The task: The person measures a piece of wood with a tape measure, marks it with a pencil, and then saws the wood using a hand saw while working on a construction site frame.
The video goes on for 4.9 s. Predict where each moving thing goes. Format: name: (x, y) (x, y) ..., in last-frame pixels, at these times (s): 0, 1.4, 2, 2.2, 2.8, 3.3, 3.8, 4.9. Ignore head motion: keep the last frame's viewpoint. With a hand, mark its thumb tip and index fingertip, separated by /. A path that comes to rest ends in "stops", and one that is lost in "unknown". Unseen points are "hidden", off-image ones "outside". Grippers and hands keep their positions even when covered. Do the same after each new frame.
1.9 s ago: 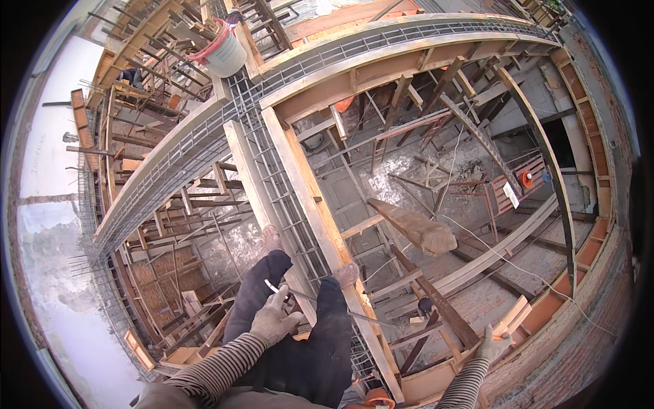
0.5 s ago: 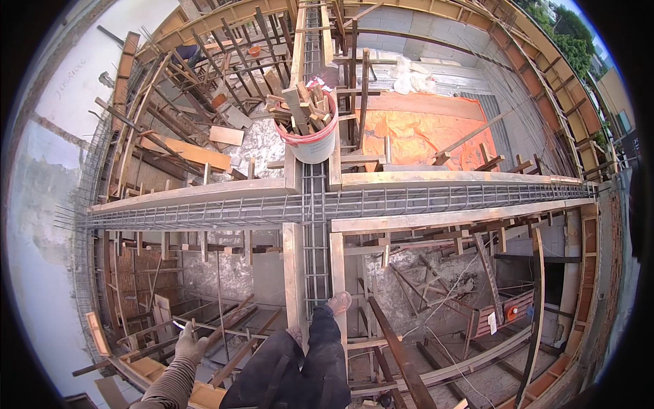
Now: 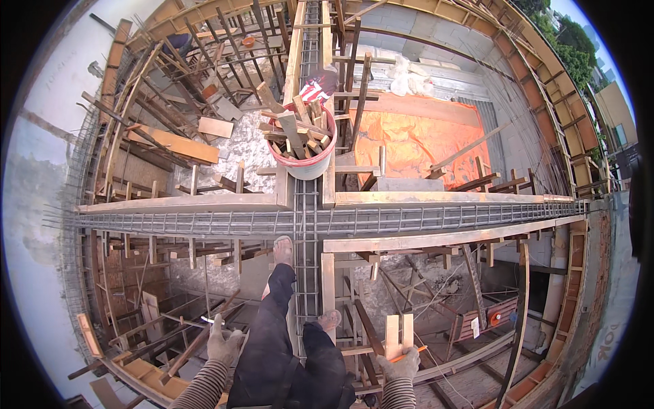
notched plywood board: (400, 338) (369, 247) (301, 239) (278, 242) (243, 224) (247, 209) (255, 207) (258, 142)
orange carpenter pencil: (409, 354) (385, 242) (312, 224) (317, 218) (342, 249) (335, 252) (350, 260) (337, 278)
left hand: (239, 334)/(218, 316) (291, 122)/(298, 115) (289, 232)/(293, 235) (264, 231)/(267, 232) (238, 221)/(238, 222) (242, 211)/(243, 213) (247, 211)/(249, 211) (247, 124)/(246, 121)
right hand: (380, 361)/(405, 354) (356, 254)/(384, 245) (284, 242)/(307, 224) (289, 242)/(313, 218) (326, 255)/(346, 245) (320, 253)/(337, 250) (335, 260)/(348, 261) (323, 272)/(337, 278)

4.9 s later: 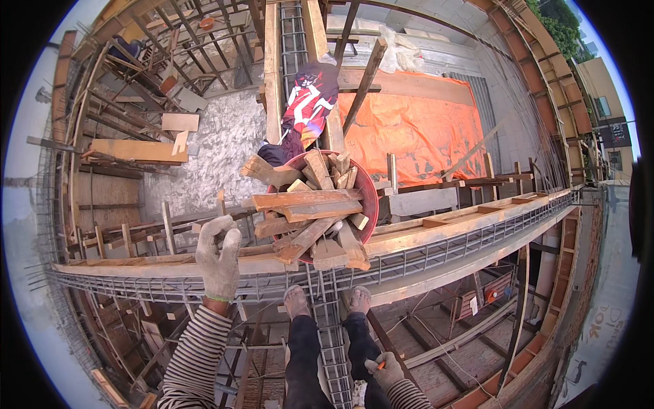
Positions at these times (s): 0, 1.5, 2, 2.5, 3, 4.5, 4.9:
orange carpenter pencil: (381, 365) (397, 368) (393, 278) (373, 265) (288, 189) hidden hidden
long light-brown wood plank: (307, 198) (281, 221) (243, 211) (200, 274) (220, 353) (241, 221) (234, 210)
thin wood slat: hidden hidden hidden hidden (275, 202) (431, 212) (443, 241)
left hand: (233, 231)/(226, 219) (279, 189)/(260, 201) (168, 259)/(171, 249) (135, 372)/(126, 346) outside/(170, 401) (169, 263)/(180, 258) (153, 244)/(159, 234)
right hand: (366, 364)/(380, 362) (389, 364)/(396, 366) (365, 282)/(386, 274) (352, 268)/(366, 255) (281, 213)/(286, 187) (507, 218)/(498, 211) (515, 252)/(508, 244)

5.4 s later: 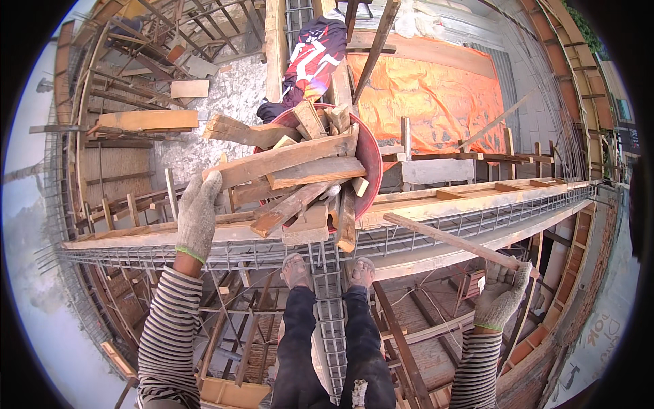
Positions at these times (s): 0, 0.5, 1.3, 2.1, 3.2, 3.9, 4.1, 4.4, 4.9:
orange carpenter pencil: hidden hidden hidden hidden hidden hidden (521, 202) (484, 169) (466, 169)
thin wood slat: (460, 243) (448, 242) (441, 196) (420, 186) (390, 171) (408, 160) (450, 158) (423, 154) (406, 151)
weathered brown wood batten: (253, 191) (253, 191) (252, 197) (188, 237) (189, 290) (232, 306) (240, 318) (255, 323) (261, 326)
left hand: (207, 174)/(213, 177) (223, 164)/(213, 150) (253, 202)/(248, 192) (129, 278)/(129, 258) (119, 267)/(115, 239) (164, 277)/(162, 248) (173, 286)/(175, 262) (187, 289)/(195, 265) (197, 290)/(203, 268)
right hand: (526, 268)/(520, 259) (519, 263)/(512, 253) (530, 222)/(521, 206) (503, 205)/(501, 198) (467, 185)/(462, 184) (484, 165)/(488, 168) (503, 167)/(525, 164) (435, 164)/(471, 139) (396, 164)/(458, 147)

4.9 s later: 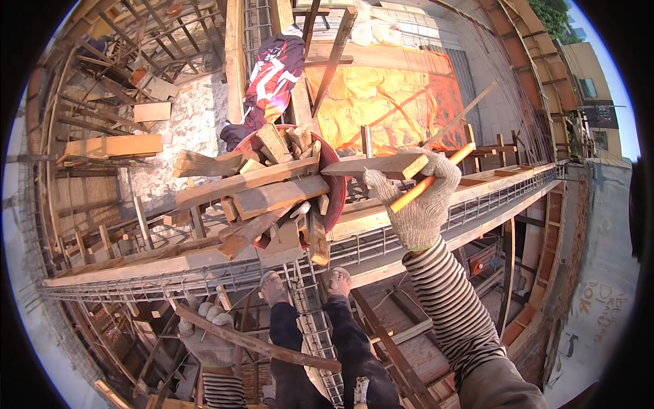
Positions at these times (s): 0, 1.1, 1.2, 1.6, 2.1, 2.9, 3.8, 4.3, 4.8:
orange carpenter pencil: (431, 179) (408, 163) (420, 175) (408, 211) (398, 194) (414, 190) (405, 315) (385, 251) (341, 199)
thin wood slat: (373, 166) (361, 168) (362, 169) (358, 192) (349, 185) (328, 147) stops
weathered brown wood batten: (255, 345) (278, 353) (275, 354) (263, 347) (255, 342) (278, 344) (390, 279) (359, 214) (330, 154)
wide grey-faced wood plank: (280, 195) (280, 195) (280, 195) (280, 195) (280, 195) (280, 195) (281, 198) (248, 214) (173, 289)
left hand: (187, 317)/(190, 295) (204, 315)/(214, 295) (205, 318)/(213, 298) (199, 313)/(206, 297) (201, 310)/(210, 292) (197, 311)/(210, 300) (224, 196)/(224, 195) (159, 255)/(162, 243) (129, 320)/(116, 289)
right hand: (365, 181)/(422, 159) (372, 187)/(389, 166) (374, 188)/(396, 173) (359, 215)/(380, 198) (379, 217)/(363, 187) (396, 190)/(398, 173) (378, 329)/(399, 314) (363, 265)/(377, 249) (340, 213)/(334, 202)

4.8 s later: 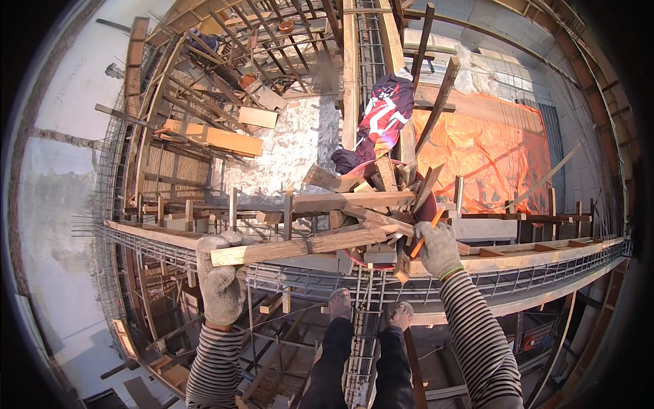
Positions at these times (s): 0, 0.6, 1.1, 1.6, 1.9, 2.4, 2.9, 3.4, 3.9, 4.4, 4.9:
orange carpenter pencil: (427, 233) (425, 224) (424, 228) (447, 223) (411, 213) (438, 223) (552, 397) hidden outside outside outside
wide grey-faced wood plank: (299, 246) (276, 267) (252, 279) (288, 315) (298, 321) (317, 308) (487, 380) hidden hidden hidden hidden
short rough wood stick: (378, 218) (378, 218) (375, 220) (395, 219) (355, 191) (367, 213) hidden hidden hidden hidden hidden
left hand: (226, 268)/(221, 242) (201, 278)/(194, 253) (188, 294)/(200, 275) (229, 323)/(244, 311) (240, 337)/(253, 319) (230, 318)/(251, 304) (403, 345)/(434, 308) unknown
right hand: (424, 245)/(421, 234) (407, 237)/(417, 223) (419, 238)/(419, 225) (439, 233)/(440, 220) (401, 221)/(404, 213) (416, 221)/(431, 222) outside/(543, 401) unknown

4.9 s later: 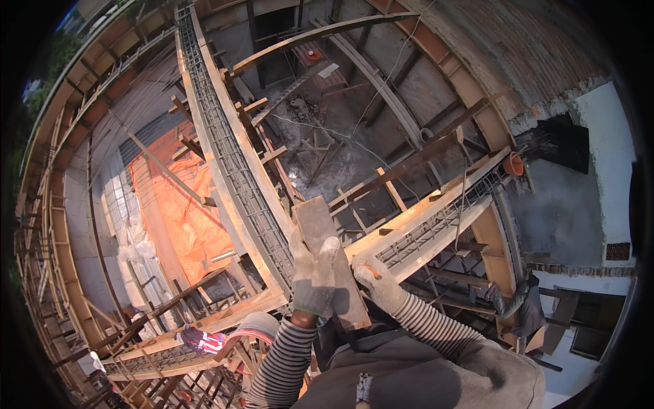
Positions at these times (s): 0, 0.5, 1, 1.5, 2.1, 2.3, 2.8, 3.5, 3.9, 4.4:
orange carpenter pencil: (372, 271) (390, 286) (410, 303) (431, 319) (487, 283) (484, 308) (509, 289) (557, 220) (549, 223) (548, 190)
wide grey-faced wood plank: (331, 261) (315, 272) (246, 323) (403, 312) (479, 265) (477, 290) (505, 268) (548, 202) (541, 208) (538, 174)
left hand: (333, 245)/(308, 225) (290, 249)/(291, 237) (221, 304)/(228, 299) (400, 309)/(385, 290) (464, 175)/(452, 154) (450, 136)/(438, 116) (431, 137)/(419, 123) (404, 142)/(391, 129) (442, 141)/(426, 130) (532, 163)/(529, 164)
right hand: (351, 273)/(357, 271) (378, 284)/(385, 282) (443, 335)/(441, 341) (428, 320)/(422, 315) (475, 287)/(485, 286) (474, 307)/(482, 309) (500, 280)/(507, 287) (550, 214)/(554, 217) (543, 219)/(547, 222) (545, 188)/(547, 186)

